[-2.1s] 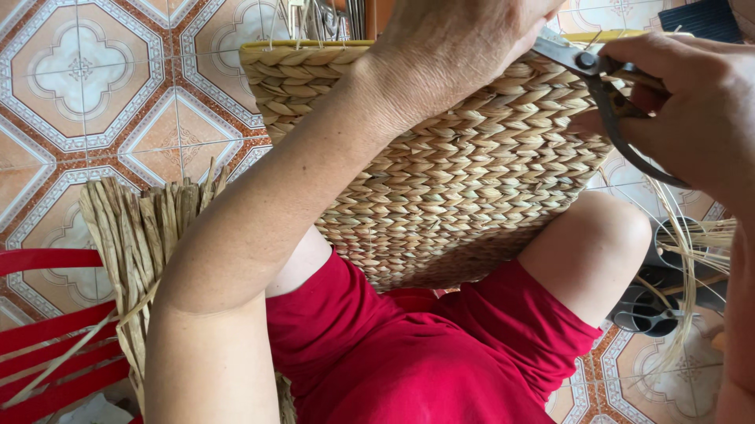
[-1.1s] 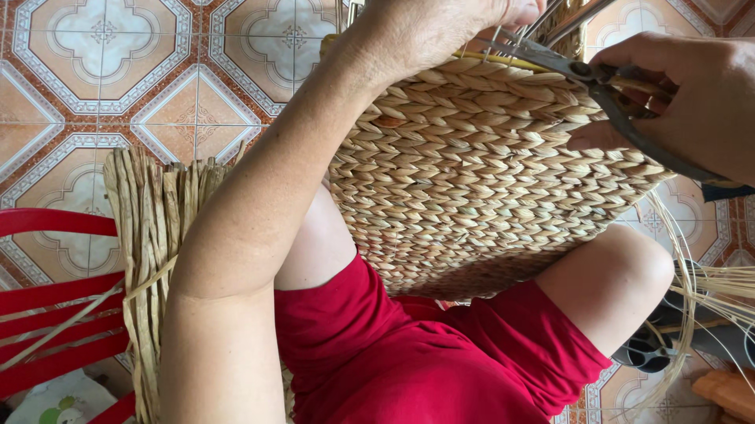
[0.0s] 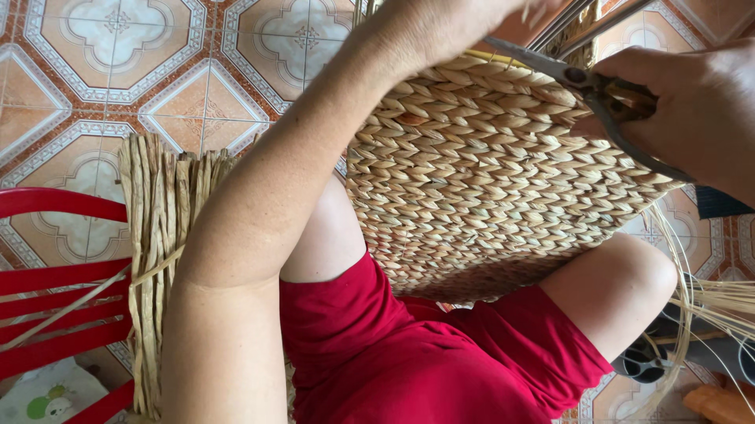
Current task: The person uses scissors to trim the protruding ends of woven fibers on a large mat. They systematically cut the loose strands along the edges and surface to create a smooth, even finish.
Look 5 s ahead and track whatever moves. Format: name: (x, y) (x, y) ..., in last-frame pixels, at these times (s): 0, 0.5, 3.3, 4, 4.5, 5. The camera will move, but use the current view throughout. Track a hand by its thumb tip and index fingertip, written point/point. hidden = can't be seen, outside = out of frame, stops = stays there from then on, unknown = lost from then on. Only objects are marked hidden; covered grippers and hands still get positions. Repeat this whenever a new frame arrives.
woven fiber mat: (486, 183) (480, 172) hidden (479, 184) (506, 173) (496, 185)
metal scissors: (578, 78) (561, 63) (496, 98) (643, 110) (717, 221) (468, 181)
left hand: (532, 5)/(522, 7) (441, 4)/(449, 5) unknown
right hand: (586, 127)/(599, 77) (566, 139)/(586, 60) (497, 150)/(517, 94) (586, 156)/(622, 119) (690, 196)/(719, 184) (480, 181)/(487, 140)

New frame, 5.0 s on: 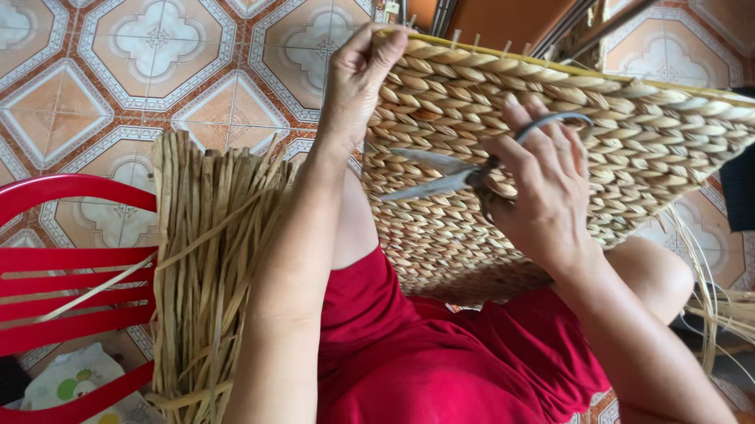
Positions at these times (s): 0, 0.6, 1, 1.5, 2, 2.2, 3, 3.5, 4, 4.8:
woven fiber mat: (501, 183) (489, 182) (492, 183) (498, 177) (503, 185) (505, 190) (509, 201) (516, 210) (528, 209) (535, 218)
metal scissors: (475, 178) (448, 146) (443, 137) (477, 181) (495, 157) (487, 143) (567, 199) (570, 189) (608, 236) (648, 210)
left hand: (398, 36)/(411, 41) (419, 42)/(409, 55) (406, 37)/(400, 61) (415, 38)/outside (509, 69)/(485, 73) (508, 65)/(481, 69) (589, 78)/(590, 66) (621, 108)/(597, 93) (617, 111)/(626, 91) (691, 130)/(699, 110)
right hand: (487, 179)/(493, 138) (473, 135)/(459, 105) (480, 137)/(462, 102) (496, 169)/(497, 135) (540, 144)/(520, 117) (539, 138)/(519, 110) (580, 197)/(599, 162) (583, 197)/(607, 152) (619, 223)/(652, 192) (652, 204)/(706, 174)

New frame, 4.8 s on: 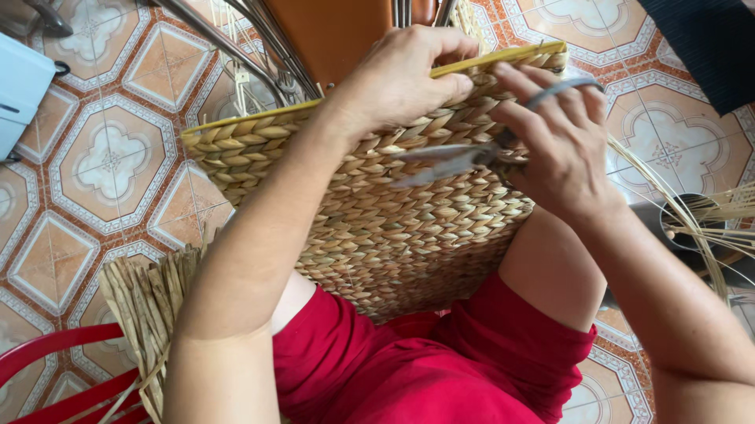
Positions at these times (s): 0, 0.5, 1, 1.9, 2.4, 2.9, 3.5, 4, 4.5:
woven fiber mat: (395, 206) (384, 206) (379, 213) (425, 180) (457, 128) (416, 180) (407, 202) (397, 198) (397, 198)
metal scissors: (484, 155) (480, 137) (537, 130) hidden hidden (602, 311) (649, 270) (432, 201) (465, 208)
left hand: (470, 75)/(471, 54) (513, 38)/(498, 50) (412, 49)/(409, 58) (241, 192)/(255, 180) unknown
right hand: (491, 146)/(500, 107) (512, 142)/(504, 98) (516, 136)/(525, 93) (584, 107)/(582, 94) (617, 222)/(618, 229) (568, 311)/(573, 301) (597, 282)/(627, 257) (448, 237)/(441, 192) (470, 246)/(470, 205)

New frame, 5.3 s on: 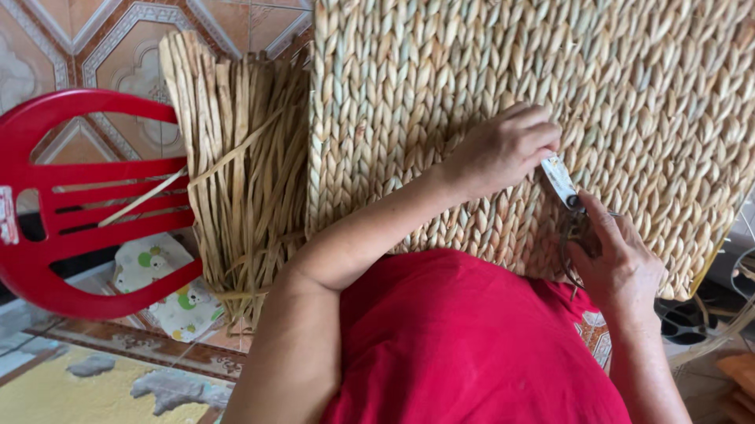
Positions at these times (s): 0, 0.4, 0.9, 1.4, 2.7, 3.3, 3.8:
woven fiber mat: (531, 100) (531, 100) (527, 116) (524, 130) (482, 128) (485, 117) (489, 121)
metal scissors: (573, 203) (601, 213) (598, 217) (687, 235) (591, 324) (585, 307) (575, 300)
left hand: (554, 148)/(547, 147) (464, 82)/(457, 42) unknown
right hand: (566, 247)/(586, 198) (578, 245)/(609, 212) (578, 250)/(610, 223) (644, 262)/(686, 245) (580, 341)/(607, 316) (580, 329)/(600, 302) (568, 328)/(590, 296)

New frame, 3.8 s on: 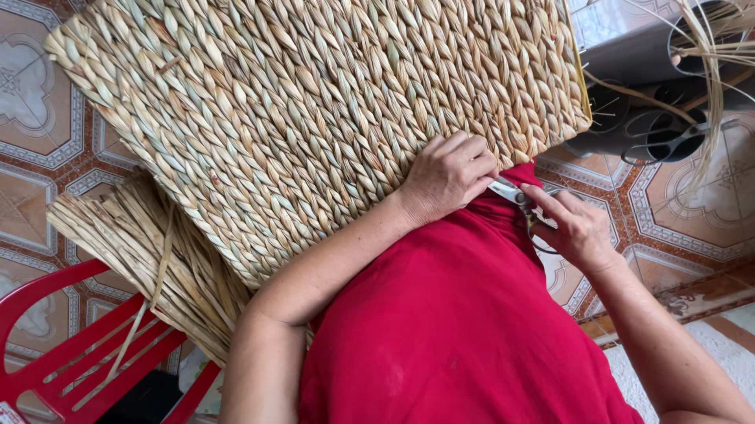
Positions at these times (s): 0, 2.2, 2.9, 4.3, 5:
woven fiber mat: (330, 94) (266, 10) outside stops
metal scissors: (520, 198) outside outside outside outside
left hand: (492, 179)/(484, 174) outside outside outside outside
right hand: (533, 227)/(526, 188) (540, 4)/outside outside outside outside

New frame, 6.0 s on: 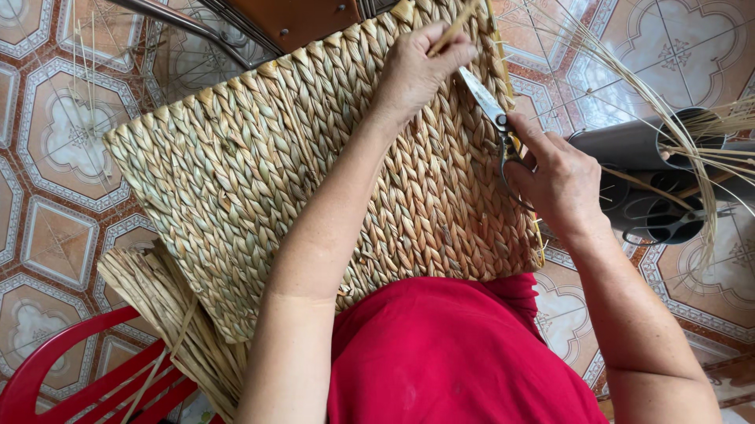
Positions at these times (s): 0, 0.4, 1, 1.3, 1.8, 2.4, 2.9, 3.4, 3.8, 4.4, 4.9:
metal scissors: (501, 120) (538, 135) (531, 129) (528, 130) (531, 148) (552, 156) (535, 198) (520, 180) (532, 182) (524, 166) (511, 161)
long tan fiber strand: (436, 49) (468, 45) (463, 62) (463, 60) (467, 68) (429, 73) (486, 125) (467, 120) (494, 129) (465, 94) (440, 85)
left hand: (473, 52)/(464, 56) (500, 53)/(478, 57) (501, 70)/(484, 67) (493, 58)/(480, 61) (487, 79)/(476, 76) (458, 66)/(460, 59) (495, 132)/(485, 132) (492, 129)/(484, 124) (482, 126)/(491, 125) (484, 105)/(479, 101) (470, 80)/(477, 73)
right hand: (509, 169)/(512, 118) (539, 180)/(549, 130) (532, 177)/(541, 126) (531, 175)/(538, 126) (534, 195)/(540, 144) (545, 194)/(561, 154) (540, 237)/(545, 192) (524, 222)/(527, 176) (534, 223)/(541, 179) (529, 207)/(535, 162) (518, 200)/(523, 158)

